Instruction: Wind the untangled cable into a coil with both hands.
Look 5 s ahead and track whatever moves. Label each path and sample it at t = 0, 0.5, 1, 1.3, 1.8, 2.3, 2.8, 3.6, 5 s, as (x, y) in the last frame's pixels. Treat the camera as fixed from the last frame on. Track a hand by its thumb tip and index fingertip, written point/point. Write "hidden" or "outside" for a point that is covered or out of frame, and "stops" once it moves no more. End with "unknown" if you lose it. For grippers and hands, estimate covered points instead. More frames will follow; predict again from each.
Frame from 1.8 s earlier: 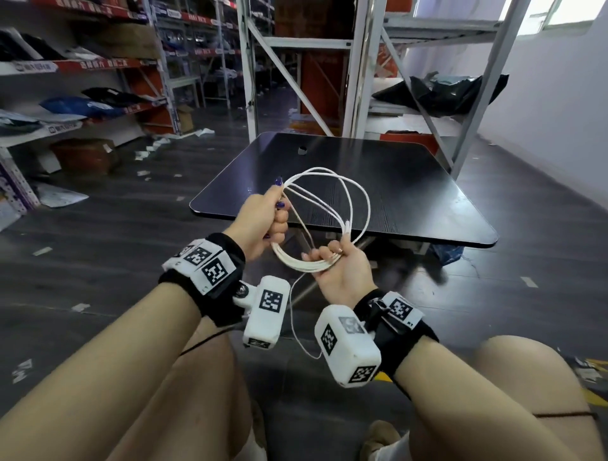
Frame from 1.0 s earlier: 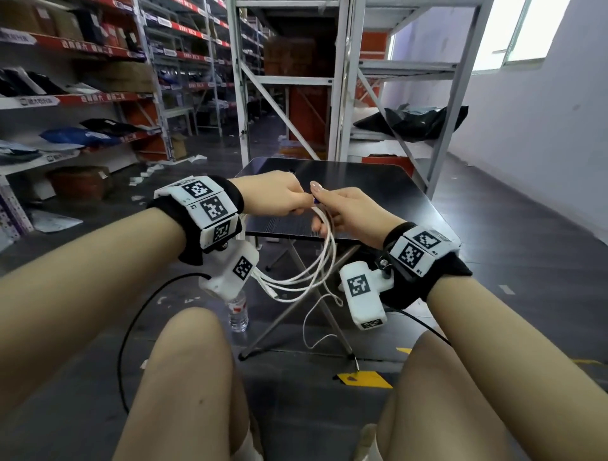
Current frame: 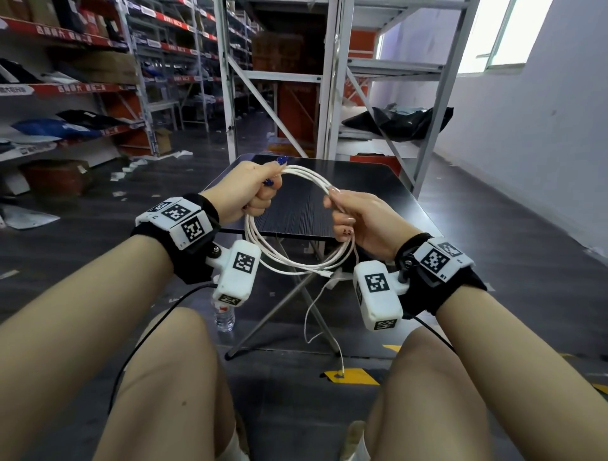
white cable: (299, 221) (299, 204) (301, 195) (300, 194) (309, 193) (303, 217) (307, 250) (308, 239) (309, 214)
left hand: (284, 160)/(267, 183) (260, 146)/(249, 170) (256, 149)/(247, 168) (252, 156)/(244, 175) (262, 164)/(253, 184) (268, 174)/(270, 194) (310, 207)/(310, 213) (294, 179)/(285, 202) (280, 174)/(267, 201)
right hand: (330, 188)/(322, 207) (348, 201)/(304, 180) (326, 234)/(302, 174) (330, 198)/(315, 184) (340, 157)/(334, 156) (323, 174)/(349, 190) (306, 191)/(331, 209) (320, 187)/(342, 210) (338, 170)/(362, 190)

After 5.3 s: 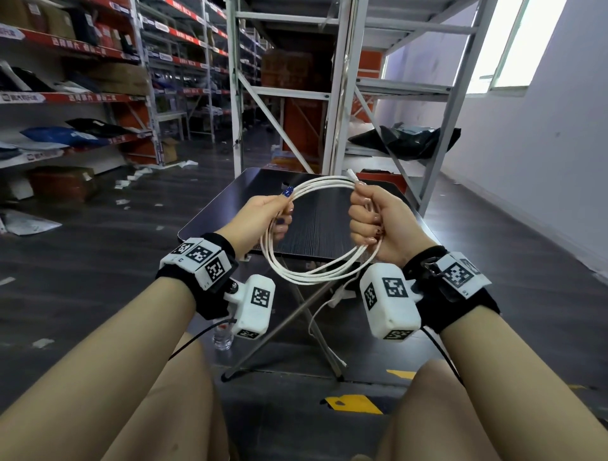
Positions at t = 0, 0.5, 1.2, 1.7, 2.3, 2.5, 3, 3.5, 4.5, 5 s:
white cable: (319, 230) (337, 191) (321, 231) (315, 254) (314, 283) (300, 291) (233, 307) (283, 236) (316, 234) (313, 226)
left hand: (289, 195)/(291, 212) (343, 251)/(351, 249) (295, 228)/(301, 230) (284, 253)/(285, 254) (280, 267)/(280, 280) (262, 249)/(260, 272) (269, 253)/(235, 274) (289, 174)/(267, 200) (298, 190)/(286, 215) (279, 188)/(273, 213)
right hand: (357, 183)/(371, 202) (374, 172)/(374, 191) (352, 216)/(358, 232) (347, 237)/(356, 256) (348, 275)/(357, 299) (318, 303)/(316, 322) (279, 290)/(283, 262) (307, 196)/(303, 207) (332, 215)/(323, 225) (350, 220)/(329, 235)

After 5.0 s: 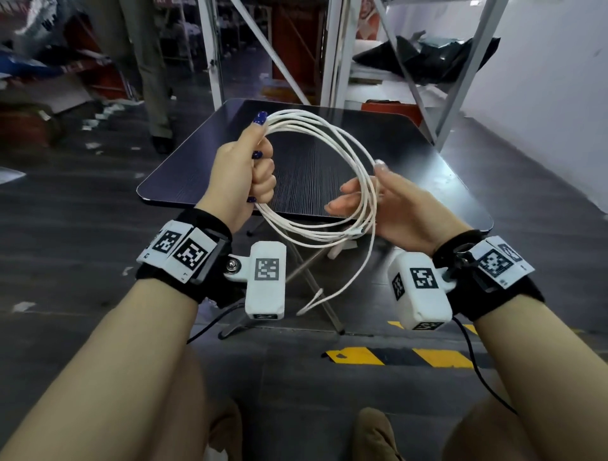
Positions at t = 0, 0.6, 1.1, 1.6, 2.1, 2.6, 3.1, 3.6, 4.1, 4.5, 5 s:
white cable: (315, 179) (311, 159) (326, 162) (336, 159) (368, 160) (367, 157) (339, 195) (333, 224) (325, 250) (319, 243) (324, 247)
left hand: (264, 121)/(256, 159) (248, 118)/(244, 154) (261, 124)/(258, 161) (268, 131)/(271, 168) (285, 163)/(298, 179) (345, 189)/(354, 180) (297, 169)/(305, 164) (300, 183)/(310, 192) (312, 207)/(310, 214) (303, 179)/(297, 211) (300, 189)/(299, 217)
right hand: (372, 170)/(338, 190) (348, 209)/(335, 155) (359, 162)/(350, 137) (357, 146)/(369, 151) (384, 149)/(420, 161) (380, 163)/(414, 172) (353, 197)/(389, 200) (351, 217)/(392, 208) (340, 232)/(374, 224) (328, 211)/(366, 216) (349, 178)/(360, 209)

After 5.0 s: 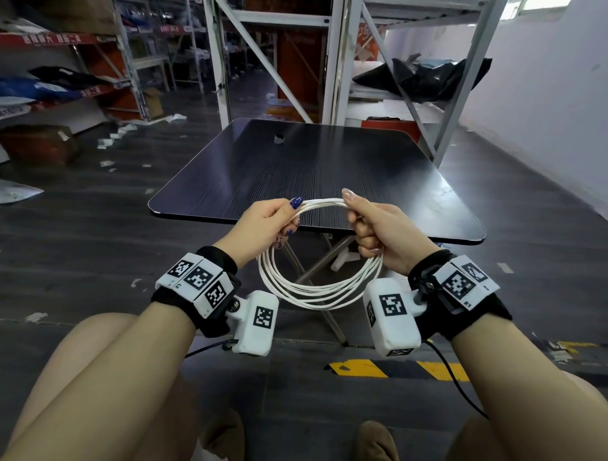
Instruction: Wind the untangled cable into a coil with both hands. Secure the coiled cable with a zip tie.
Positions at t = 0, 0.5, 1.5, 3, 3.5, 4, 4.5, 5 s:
white cable: (320, 255) (328, 256) (313, 252) (308, 244) (303, 211) (277, 173) (244, 168) (240, 168)
left hand: (298, 201)/(297, 227) (311, 206)/(313, 230) (312, 193)/(295, 219) (300, 185)/(283, 213) (293, 153)/(282, 183) (243, 132)/(247, 156) (205, 147)/(214, 162) (200, 148)/(212, 164)
right hand: (343, 190)/(354, 219) (339, 190)/(353, 218) (342, 175)/(320, 212) (337, 207)/(332, 200) (332, 171)/(323, 166) (286, 130)/(273, 130) (274, 139)/(270, 142) (283, 142)/(277, 141)

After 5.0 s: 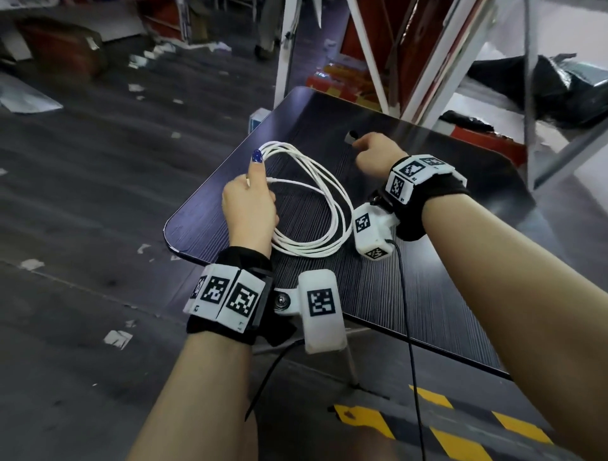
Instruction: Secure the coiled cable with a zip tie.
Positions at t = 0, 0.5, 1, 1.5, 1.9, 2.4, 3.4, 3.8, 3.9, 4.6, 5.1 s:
white cable: (305, 200) (293, 180) (298, 181) (339, 219) (375, 277) (389, 292) (387, 302) (391, 302) (391, 301) (396, 303) (397, 309)
small black cable tie: (351, 137) (360, 144) (370, 152) (384, 163) (407, 248) (391, 260) (388, 250) (401, 263) (408, 269) (423, 329) (425, 317)
left hand: (254, 155)/(267, 187) (244, 130)/(257, 165) (252, 136)/(261, 163) (294, 168)/(301, 198) (330, 213)/(334, 251) (374, 221)/(361, 261) (382, 259)/(373, 271) (382, 258)/(387, 266) (381, 256)/(388, 264) (362, 255)/(378, 262) (363, 270)/(377, 276)
right hand: (365, 156)/(355, 148) (334, 149)/(339, 139) (345, 153)/(346, 155) (388, 161)/(384, 160) (423, 254)/(411, 242) (401, 277)/(397, 248) (406, 251)/(410, 235) (416, 265)/(404, 260) (419, 268)/(409, 264) (425, 324)/(426, 350) (439, 342)/(424, 331)

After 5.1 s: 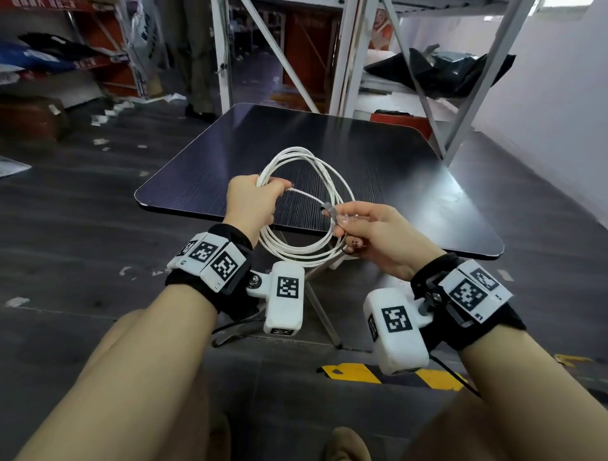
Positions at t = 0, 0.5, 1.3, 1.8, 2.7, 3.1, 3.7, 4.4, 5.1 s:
white cable: (307, 206) (308, 211) (309, 212) (304, 202) (296, 285) (296, 289) (306, 287) (298, 277) (283, 263)
small black cable tie: (331, 212) (326, 234) (334, 235) (333, 215) hidden hidden (326, 216) (317, 219) (310, 206)
left hand: (280, 188)/(289, 187) (282, 189)/(291, 190) (280, 193)/(293, 191) (275, 194)/(284, 190) (332, 199)/(313, 227) (316, 199)/(300, 236) (319, 199)/(296, 228) (311, 203)/(311, 225) (296, 197)/(300, 204)
right hand: (338, 221)/(326, 215) (323, 231)/(337, 236) (332, 234)/(338, 247) (335, 213)/(335, 216) (304, 236)/(301, 233) (306, 233)/(310, 233) (308, 230)/(315, 212) (314, 216)/(317, 215) (314, 206)/(311, 202)

